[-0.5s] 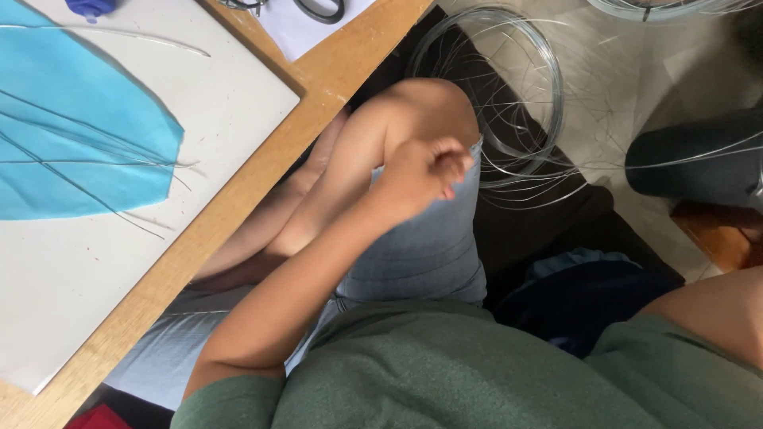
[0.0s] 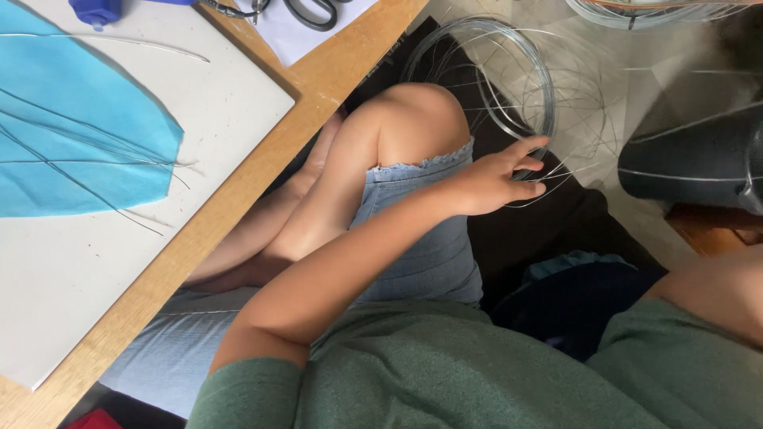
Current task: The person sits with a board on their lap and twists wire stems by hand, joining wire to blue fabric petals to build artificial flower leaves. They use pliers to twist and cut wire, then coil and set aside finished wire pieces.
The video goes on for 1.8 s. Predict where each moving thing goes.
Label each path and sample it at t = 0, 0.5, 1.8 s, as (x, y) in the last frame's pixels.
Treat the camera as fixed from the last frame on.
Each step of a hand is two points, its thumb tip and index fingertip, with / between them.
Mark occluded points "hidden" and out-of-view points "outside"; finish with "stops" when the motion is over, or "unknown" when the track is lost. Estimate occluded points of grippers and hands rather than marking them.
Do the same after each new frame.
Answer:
loosely coiled thin silver wire: (548, 149) (533, 142) (526, 146)
left hand: (538, 188)/(543, 140) (504, 150)/(523, 128) (474, 153)/(483, 97)

